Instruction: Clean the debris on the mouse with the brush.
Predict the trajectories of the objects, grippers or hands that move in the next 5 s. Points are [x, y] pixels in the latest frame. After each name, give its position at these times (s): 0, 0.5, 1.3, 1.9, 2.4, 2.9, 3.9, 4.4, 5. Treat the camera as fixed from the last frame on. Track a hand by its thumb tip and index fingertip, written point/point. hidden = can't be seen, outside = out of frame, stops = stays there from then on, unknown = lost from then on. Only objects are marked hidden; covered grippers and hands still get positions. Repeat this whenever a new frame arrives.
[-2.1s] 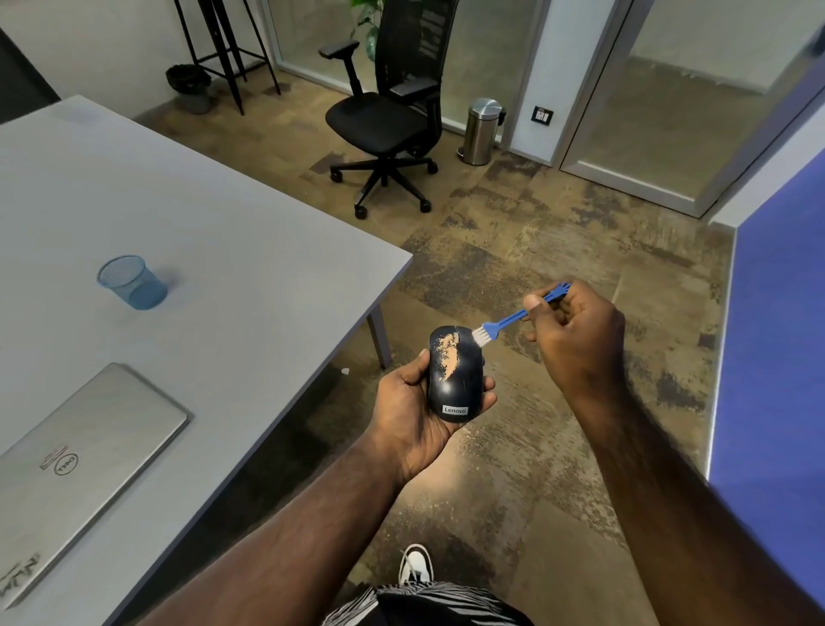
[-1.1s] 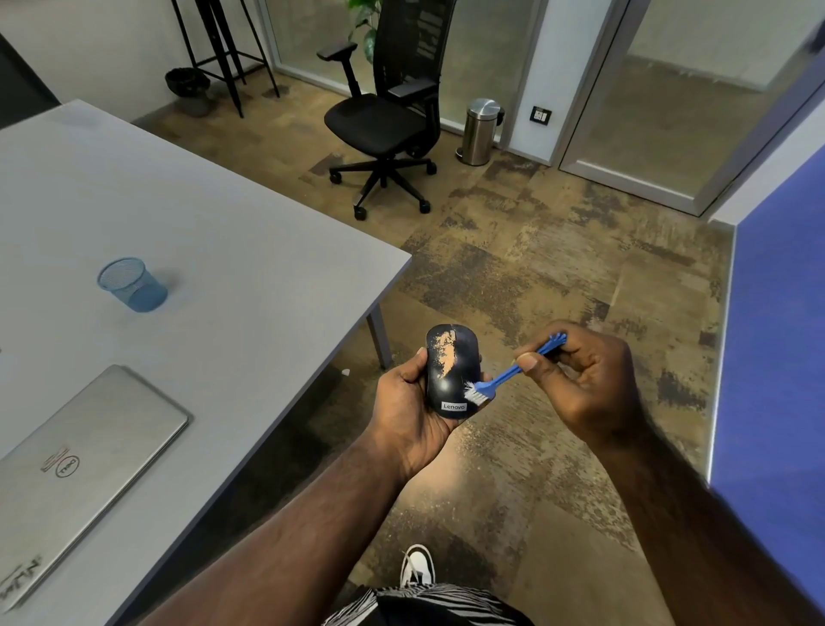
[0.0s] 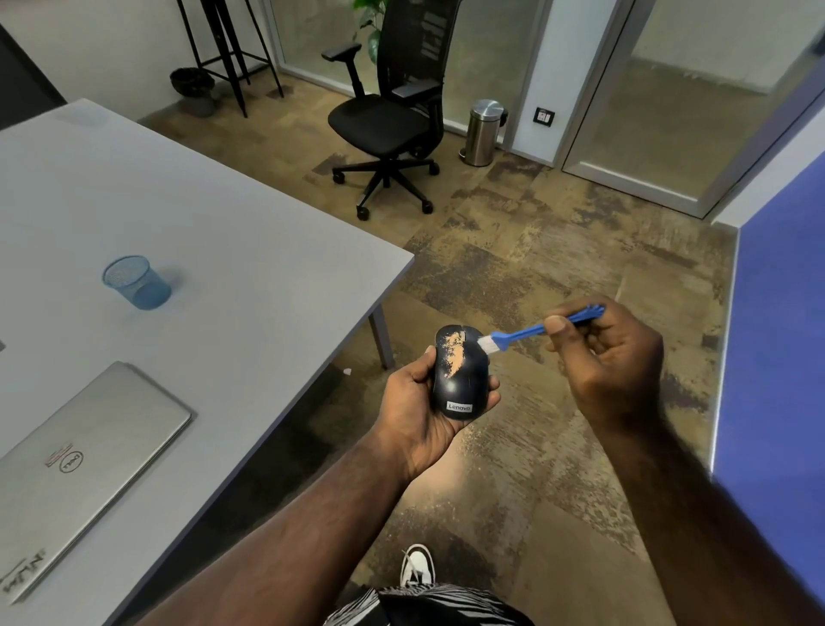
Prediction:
black Lenovo mouse: [460, 372] [467, 381] [464, 377] [468, 382] [472, 383] [467, 383] [464, 372] stops
small blue brush: [540, 329] [514, 302] [514, 302] [513, 300] [511, 307] [516, 309] [512, 334] [522, 300] [517, 325]
left hand: [436, 351]/[482, 361] [445, 357]/[492, 368] [442, 353]/[487, 362] [448, 358]/[489, 366] [451, 358]/[492, 366] [446, 359]/[488, 367] [441, 350]/[486, 361] stops
right hand: [555, 312]/[549, 311] [525, 284]/[523, 290] [524, 284]/[523, 291] [523, 285]/[520, 289] [518, 290]/[517, 293] [524, 297]/[522, 299] [524, 320]/[519, 321] [533, 288]/[531, 290] [528, 308]/[524, 310]

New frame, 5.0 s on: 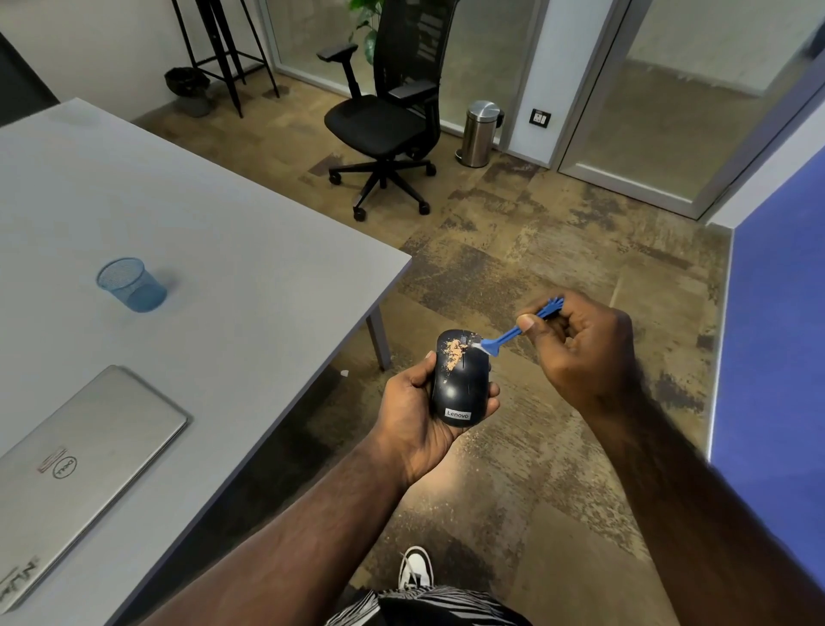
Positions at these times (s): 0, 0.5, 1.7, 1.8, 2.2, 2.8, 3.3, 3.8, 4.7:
small blue brush: [517, 329] [519, 326] [517, 311] [510, 321] [529, 311] [524, 320] [537, 319] [537, 321] [523, 302]
right hand: [528, 312]/[524, 315] [526, 310]/[523, 312] [525, 298]/[523, 302] [518, 305]/[516, 308] [540, 291]/[535, 295] [535, 297]/[535, 304] [550, 301]/[549, 307] [550, 301]/[551, 308] [532, 278]/[532, 285]

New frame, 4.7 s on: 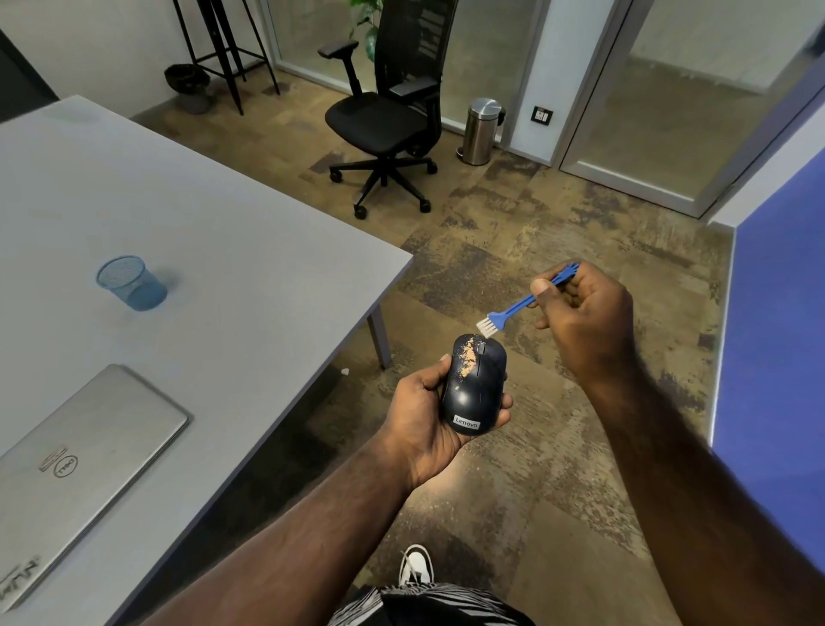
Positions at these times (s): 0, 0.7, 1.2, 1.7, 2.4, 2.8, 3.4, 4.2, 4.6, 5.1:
small blue brush: [526, 302] [525, 310] [524, 317] [519, 319] [521, 308] [511, 306] [510, 307] [506, 332] [528, 311] [521, 321]
right hand: [536, 279]/[536, 286] [533, 292]/[529, 296] [532, 296]/[529, 301] [525, 299]/[523, 303] [530, 288]/[526, 290] [520, 286]/[517, 289] [520, 289]/[517, 293] [516, 313]/[513, 319] [535, 289]/[535, 295] [529, 302]/[525, 309]

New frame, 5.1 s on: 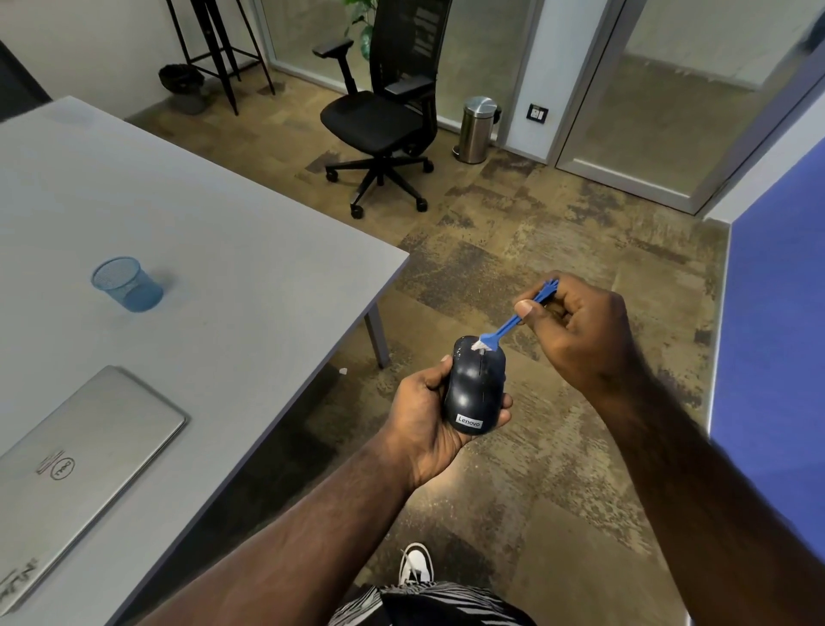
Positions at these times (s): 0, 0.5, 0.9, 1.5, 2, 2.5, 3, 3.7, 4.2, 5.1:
black Lenovo mouse: [474, 385] [472, 383] [471, 383] [469, 388] [471, 382] [467, 387] [473, 390] [466, 383] [467, 378] [456, 371]
small blue brush: [516, 318] [516, 316] [514, 323] [515, 314] [515, 317] [513, 327] [493, 320] [487, 339] [485, 387] [535, 336]
left hand: [454, 360]/[497, 370] [450, 359]/[494, 369] [448, 360]/[491, 369] [448, 363]/[491, 372] [448, 357]/[490, 364] [447, 364]/[489, 371] [453, 366]/[491, 370] [449, 365]/[483, 365] [444, 361]/[485, 361] [439, 345]/[484, 359]
right hand: [523, 299]/[519, 305] [523, 301]/[521, 306] [521, 303]/[520, 309] [521, 294]/[522, 298] [522, 295]/[520, 300] [523, 306]/[519, 304] [500, 302]/[499, 306] [495, 329]/[490, 328] [493, 369]/[488, 367] [549, 328]/[541, 326]

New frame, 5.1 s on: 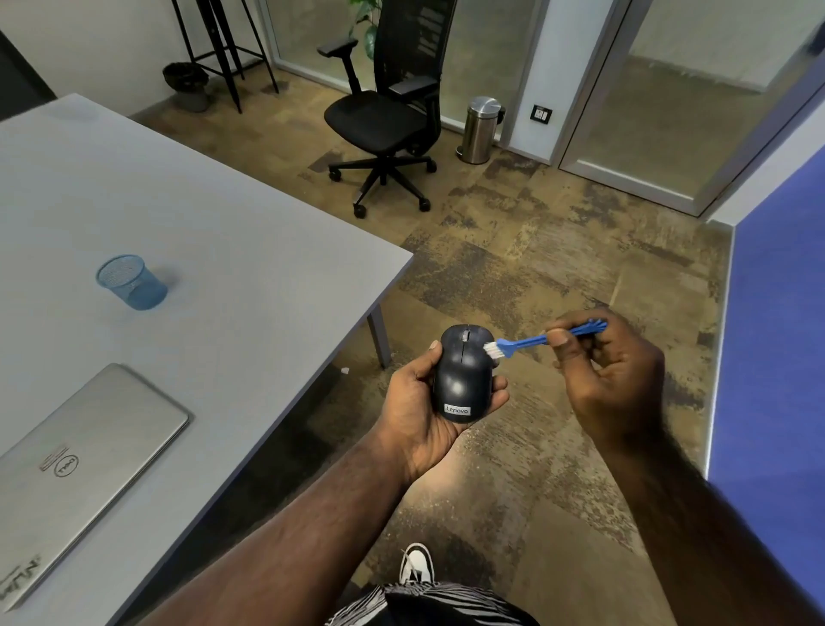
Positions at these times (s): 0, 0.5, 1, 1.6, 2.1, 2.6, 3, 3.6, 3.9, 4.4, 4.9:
small blue brush: [544, 338] [524, 335] [527, 332] [536, 337] [536, 334] [537, 315] [517, 337] [507, 312] [507, 350] [522, 372] [508, 354]
left hand: [446, 346]/[490, 361] [446, 350]/[492, 363] [444, 351]/[488, 362] [438, 348]/[488, 356] [436, 347]/[489, 360] [439, 348]/[495, 360] [444, 348]/[487, 358] [449, 355]/[486, 360] [444, 355]/[484, 360] [440, 347]/[480, 352] [438, 349]/[475, 355]
right hand: [557, 331]/[550, 329] [538, 321]/[530, 319] [540, 315]/[534, 315] [550, 322]/[543, 321] [550, 324]/[542, 321] [550, 304]/[544, 301] [525, 316]/[522, 316] [517, 303]/[510, 304] [516, 331]/[512, 328] [529, 354]/[523, 356] [520, 344]/[510, 341]

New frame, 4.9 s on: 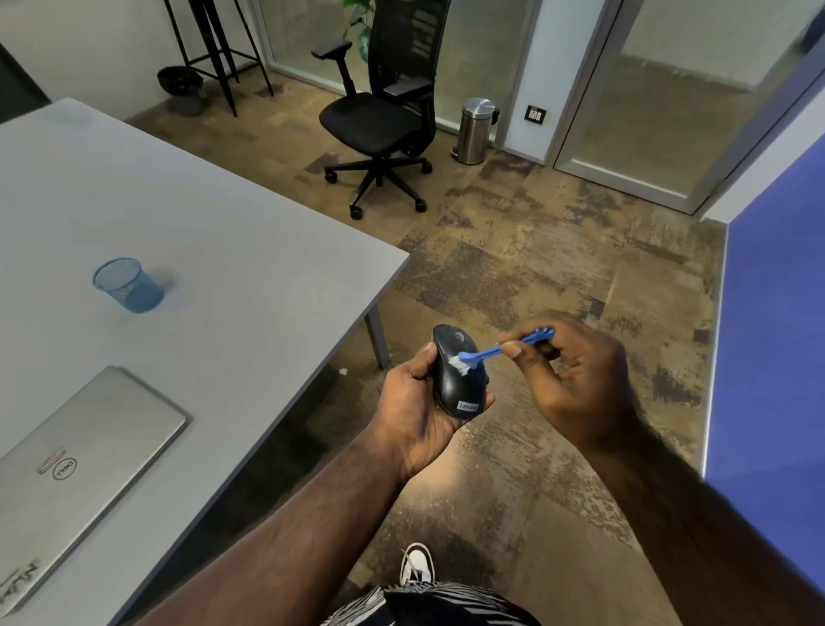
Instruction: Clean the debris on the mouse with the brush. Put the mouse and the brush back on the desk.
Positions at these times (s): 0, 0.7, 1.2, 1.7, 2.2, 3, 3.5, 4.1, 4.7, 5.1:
black Lenovo mouse: [459, 372] [472, 385] [461, 379] [452, 381] [434, 372] [285, 359] [188, 341] [192, 326] [211, 322] [212, 325]
small blue brush: [501, 348] [482, 322] [504, 328] [498, 333] [516, 298] [332, 291] [205, 290] [193, 288] [212, 300] [213, 305]
left hand: [433, 346]/[470, 351] [449, 358]/[482, 356] [435, 355]/[480, 356] [427, 358]/[476, 357] [420, 344]/[456, 345] [276, 354]/[287, 340] [174, 337]/[181, 329] [180, 329]/[178, 322] [202, 324]/[197, 324] [206, 330]/[201, 330]
right hand: [513, 338]/[504, 335] [494, 309]/[489, 309] [510, 312]/[505, 312] [505, 314]/[498, 315] [530, 285]/[526, 284] [350, 315]/[336, 312] [218, 313]/[208, 314] [206, 301]/[201, 304] [227, 307]/[224, 310] [229, 311]/[225, 314]

